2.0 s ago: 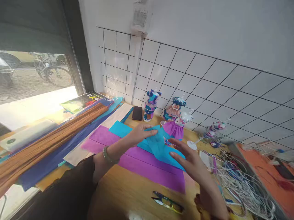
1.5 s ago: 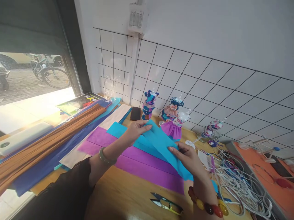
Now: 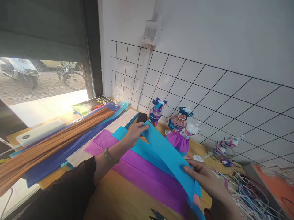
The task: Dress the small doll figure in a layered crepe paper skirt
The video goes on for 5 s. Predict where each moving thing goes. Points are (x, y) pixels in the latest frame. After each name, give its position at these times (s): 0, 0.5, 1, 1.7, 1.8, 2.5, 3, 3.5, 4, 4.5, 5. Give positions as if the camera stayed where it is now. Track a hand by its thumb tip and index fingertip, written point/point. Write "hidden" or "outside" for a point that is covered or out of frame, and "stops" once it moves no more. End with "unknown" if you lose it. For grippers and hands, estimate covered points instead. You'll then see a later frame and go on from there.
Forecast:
turquoise crepe paper strip: (174, 159) (161, 201) outside outside outside (177, 204) (175, 182) (201, 168) (198, 157) (200, 158) (182, 152)
white-haired doll in purple skirt: (181, 140) (181, 140) (176, 142) (164, 147) stops
left hand: (150, 125)/(151, 129) (163, 161)/(159, 161) outside outside outside (169, 161)/(166, 161) (155, 134)/(156, 134) (164, 136)/(163, 137) (166, 133)/(164, 135) (166, 134)/(163, 136) (168, 136)/(165, 137)
right hand: (182, 167)/(180, 172) (198, 128)/(203, 123) (197, 123)/(197, 125) (183, 126)/(181, 124) (185, 127)/(183, 125) (191, 165)/(188, 156) (188, 215)/outside (229, 182)/(229, 184) (229, 172)/(229, 174) (228, 169)/(228, 172) (186, 154)/(186, 149)

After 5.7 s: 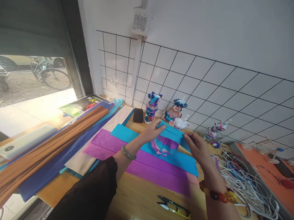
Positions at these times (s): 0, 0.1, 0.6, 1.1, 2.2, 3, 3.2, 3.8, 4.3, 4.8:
turquoise crepe paper strip: (177, 136) (177, 136) (178, 137) (178, 138) (183, 149) (179, 146) (173, 150) (169, 155) (177, 141) (172, 138)
left hand: (166, 126)/(164, 128) (166, 125)/(165, 127) (169, 132)/(169, 128) (168, 129)/(168, 130) (168, 130)/(170, 129) (159, 117)/(158, 118) (147, 109)/(145, 109) (136, 103)/(134, 103) (141, 104)/(139, 105) (139, 102)/(137, 103)
right hand: (184, 135)/(183, 138) (184, 135)/(183, 138) (185, 135)/(184, 137) (186, 135)/(184, 138) (189, 147)/(188, 151) (187, 150)/(184, 154) (179, 158)/(178, 164) (175, 163)/(178, 171) (196, 155)/(188, 150) (199, 160)/(188, 154)

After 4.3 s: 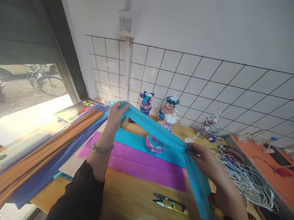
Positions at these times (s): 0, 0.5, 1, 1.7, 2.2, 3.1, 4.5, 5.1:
turquoise crepe paper strip: (168, 137) (163, 135) (167, 144) (181, 161) (179, 178) (171, 172) (175, 159) (173, 154)
left hand: (130, 104)/(130, 105) (127, 102)/(127, 103) (128, 103)/(127, 103) (150, 144)/(155, 139) (152, 160)/(160, 156) (155, 156)/(156, 152) (163, 135)/(159, 139) (157, 131)/(152, 134)
right hand: (188, 150)/(181, 146) (191, 155)/(181, 150) (188, 156)/(181, 156) (196, 164)/(190, 162) (166, 163)/(161, 156) (159, 154)/(162, 162) (171, 152)/(172, 155) (175, 150)/(175, 153)

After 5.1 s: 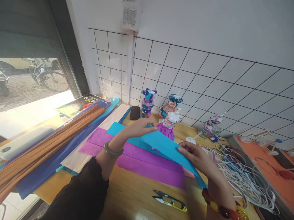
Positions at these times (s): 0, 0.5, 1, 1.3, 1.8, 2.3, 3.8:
turquoise crepe paper strip: (175, 153) (175, 151) (169, 157) (169, 176) (172, 183) stops
left hand: (159, 128)/(154, 131) (159, 127)/(154, 131) (152, 138)/(150, 138) (153, 139)/(151, 138) (151, 137)/(150, 136) (152, 137)/(151, 137) (160, 126)/(158, 116)
right hand: (177, 148)/(176, 152) (181, 151)/(182, 152) (174, 157)/(175, 161) (160, 168)/(162, 172) (198, 186)/(195, 184) (189, 189)/(187, 193) (231, 186)/(230, 189)

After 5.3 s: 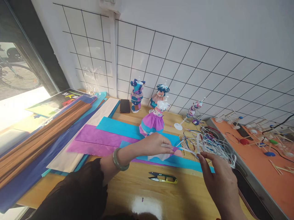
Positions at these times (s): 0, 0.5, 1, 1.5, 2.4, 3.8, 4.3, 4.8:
thin roll of double-sided tape: (202, 157) (191, 159) (188, 176) (185, 181) (188, 186) (203, 179) (202, 177) (196, 169)
white and purple paper scrap: (161, 155) (152, 158) (149, 164) (148, 163) (150, 158) (140, 158) stops
left hand: (176, 153)/(167, 155) (166, 161)/(158, 159) (162, 166)/(161, 169) (162, 173)/(164, 174) (164, 160)/(168, 162) (164, 160)/(160, 160) (175, 149)/(171, 165) (168, 153)/(164, 158)
right hand: (199, 159)/(200, 157) (189, 159)/(188, 158) (183, 168)/(179, 168) (176, 174)/(178, 177) (176, 171)/(180, 179) (197, 163)/(196, 169) (196, 165)/(195, 170) (199, 167)/(198, 165)

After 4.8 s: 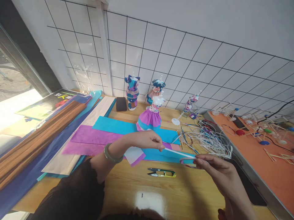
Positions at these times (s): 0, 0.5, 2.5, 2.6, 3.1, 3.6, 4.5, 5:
thin roll of double-sided tape: (193, 163) (188, 153) (223, 146) (219, 145) (190, 147) (187, 147) (205, 141) (189, 143)
left hand: (165, 149)/(161, 154) (163, 142)/(160, 146) (167, 141)/(175, 141) (168, 139)/(173, 140) (170, 143)/(167, 145) (171, 145)/(168, 149) (171, 149)/(173, 148) (170, 145)/(171, 145)
right hand: (195, 161)/(195, 158) (194, 157)/(194, 152) (206, 163)/(211, 157) (205, 162)/(211, 155) (195, 156)/(196, 153) (190, 155)/(191, 154) (196, 154)/(198, 150) (192, 154)/(191, 148)

